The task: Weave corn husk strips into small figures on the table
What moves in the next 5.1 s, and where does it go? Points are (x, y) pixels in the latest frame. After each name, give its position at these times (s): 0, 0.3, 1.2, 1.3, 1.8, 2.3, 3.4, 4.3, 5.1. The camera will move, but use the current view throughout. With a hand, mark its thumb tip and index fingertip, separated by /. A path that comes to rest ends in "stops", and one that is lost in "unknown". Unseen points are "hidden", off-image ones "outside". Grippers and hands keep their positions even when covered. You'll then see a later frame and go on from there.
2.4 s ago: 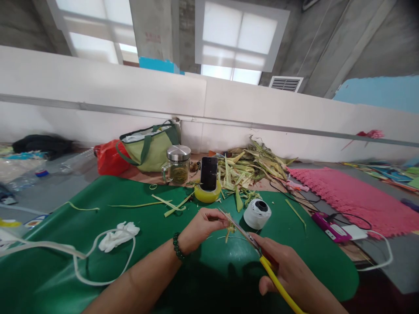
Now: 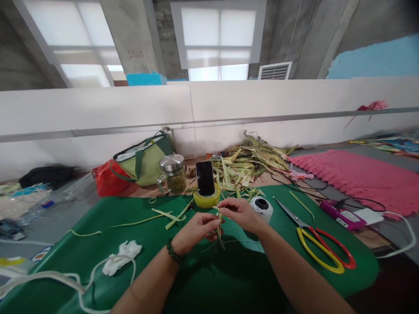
woven corn husk figure: (219, 223) (220, 224) (216, 215) (217, 218) (219, 218) (219, 216) (218, 195) (216, 215) hidden
white thread spool: (261, 209) (261, 209) (261, 209) (261, 209) (261, 209) (261, 209) (261, 209) (261, 209) (277, 202)
left hand: (226, 223)/(224, 230) (229, 246)/(226, 243) (221, 217)/(219, 220) (223, 219)/(220, 221) (225, 220)/(223, 219) (223, 219)/(224, 220) (214, 205)/(208, 196) (218, 219)/(221, 221) (218, 225)/(220, 226)
right hand: (219, 209)/(216, 210) (218, 208)/(216, 207) (215, 209)/(216, 209) (215, 207)/(217, 210) (215, 206)/(220, 212) (215, 204)/(221, 210) (224, 206)/(224, 214) (271, 188)/(273, 193) (281, 203)/(273, 185)

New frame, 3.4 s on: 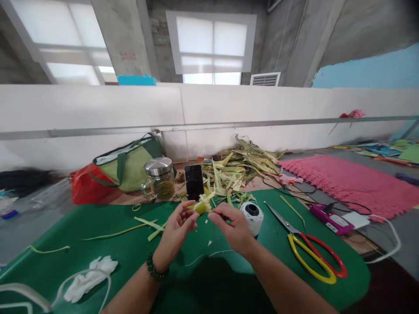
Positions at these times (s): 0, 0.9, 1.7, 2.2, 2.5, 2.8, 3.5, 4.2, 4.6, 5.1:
woven corn husk figure: (205, 201) (204, 223) hidden hidden hidden hidden hidden hidden hidden hidden
white thread spool: (252, 217) (252, 217) (267, 209) (263, 205) stops
left hand: (200, 213)/(195, 203) (205, 228)/(208, 230) (206, 235)/(208, 235) (206, 238)/(208, 237) (207, 238)/(210, 237) (207, 240)/(210, 240) stops
right hand: (210, 214)/(211, 223) (262, 193)/(264, 198) (271, 209)/(263, 190) (241, 195)/(240, 193) (247, 195)/(243, 189) (245, 192)/(244, 185) (253, 185)/(253, 177) (243, 196)/(240, 193) (227, 201)/(227, 196) (240, 192)/(235, 192)

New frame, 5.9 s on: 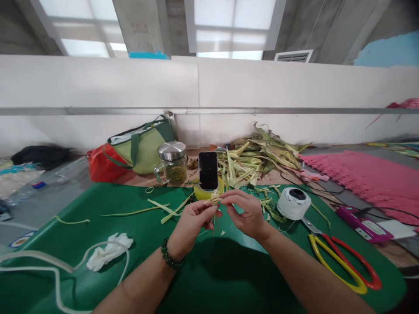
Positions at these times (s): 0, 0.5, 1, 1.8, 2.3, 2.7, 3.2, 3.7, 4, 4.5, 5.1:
woven corn husk figure: (215, 201) (220, 208) (222, 209) (223, 207) (223, 207) (220, 207) (218, 213) stops
left hand: (220, 206)/(220, 209) (227, 212)/(224, 219) (229, 216)/(227, 214) (230, 217)/(231, 211) (223, 211)/(222, 208) (216, 203)/(215, 200) (217, 204)/(213, 209) (217, 205)/(214, 208) (218, 205)/(214, 209) (217, 208)/(214, 213) (216, 206)/(212, 208)
right hand: (229, 202)/(222, 206) (222, 199)/(223, 198) (223, 199)/(225, 200) (228, 194)/(226, 198) (224, 202)/(223, 197) (224, 203)/(222, 197) (221, 214)/(217, 201) (220, 219)/(216, 204) (219, 220)/(217, 206) (219, 222)/(216, 208) (220, 218)/(217, 208)

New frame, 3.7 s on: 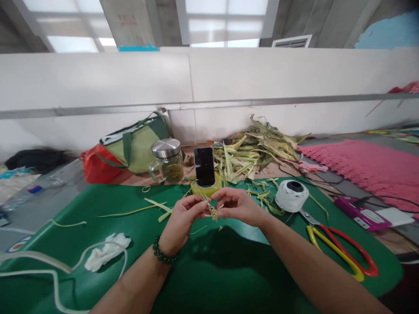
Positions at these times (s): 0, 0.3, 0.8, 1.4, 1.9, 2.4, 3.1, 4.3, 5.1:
woven corn husk figure: (213, 211) (212, 211) (213, 212) (213, 212) (213, 214) (215, 211) (215, 207) (218, 204) (218, 211)
left hand: (211, 202)/(209, 205) (212, 202)/(209, 206) (211, 205)/(209, 210) (210, 203)/(206, 205) (211, 201)/(208, 204) (209, 204)/(205, 203) (210, 202)/(205, 196) (210, 206)/(209, 205) (222, 218)/(219, 211)
right hand: (215, 216)/(211, 201) (215, 216)/(213, 203) (214, 219)/(212, 204) (215, 215)/(212, 205) (216, 218)/(218, 214) (217, 212)/(215, 201) (220, 203)/(218, 195) (224, 204)/(220, 191) (222, 205)/(218, 194)

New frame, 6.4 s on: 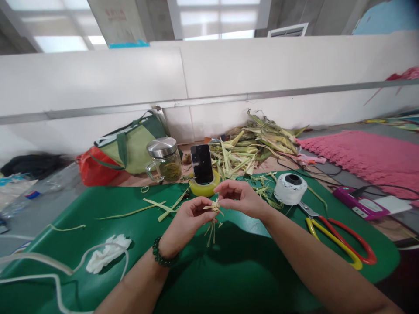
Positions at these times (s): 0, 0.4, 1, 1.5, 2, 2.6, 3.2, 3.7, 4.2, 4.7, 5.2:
woven corn husk figure: (215, 208) (214, 206) (214, 206) (214, 207) (214, 207) (213, 200) (214, 200) (214, 202) (213, 202) stops
left hand: (222, 214)/(215, 209) (220, 212)/(215, 204) (220, 213)/(214, 201) (220, 215)/(214, 199) (219, 216)/(214, 197) (217, 206)/(217, 204) (218, 209)/(211, 208) (219, 209)/(212, 206) (220, 211)/(210, 208) (220, 212)/(211, 206) (221, 209)/(212, 201)
right hand: (218, 203)/(215, 194) (217, 216)/(212, 196) (218, 210)/(214, 194) (219, 208)/(214, 195) (218, 207)/(213, 197) (218, 201)/(214, 190) (218, 199)/(214, 190) (217, 204)/(214, 193) (215, 203)/(212, 194) (215, 201)/(211, 193) (246, 177)/(240, 177)

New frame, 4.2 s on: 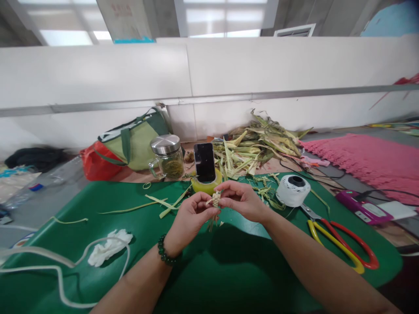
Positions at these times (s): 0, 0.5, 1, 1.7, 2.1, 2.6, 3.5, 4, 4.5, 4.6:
thin corn husk strip: hidden hidden hidden (251, 181) (251, 168) (248, 177) (245, 186) (243, 189) hidden hidden
right hand: (218, 202)/(215, 192) (218, 200)/(214, 191) (248, 177)/(242, 177) (260, 184)/(255, 182) (250, 165)/(252, 165) (247, 175)/(243, 170) (241, 186)/(238, 175) (239, 188)/(238, 180) (263, 187)/(257, 181) (258, 181)/(255, 175)

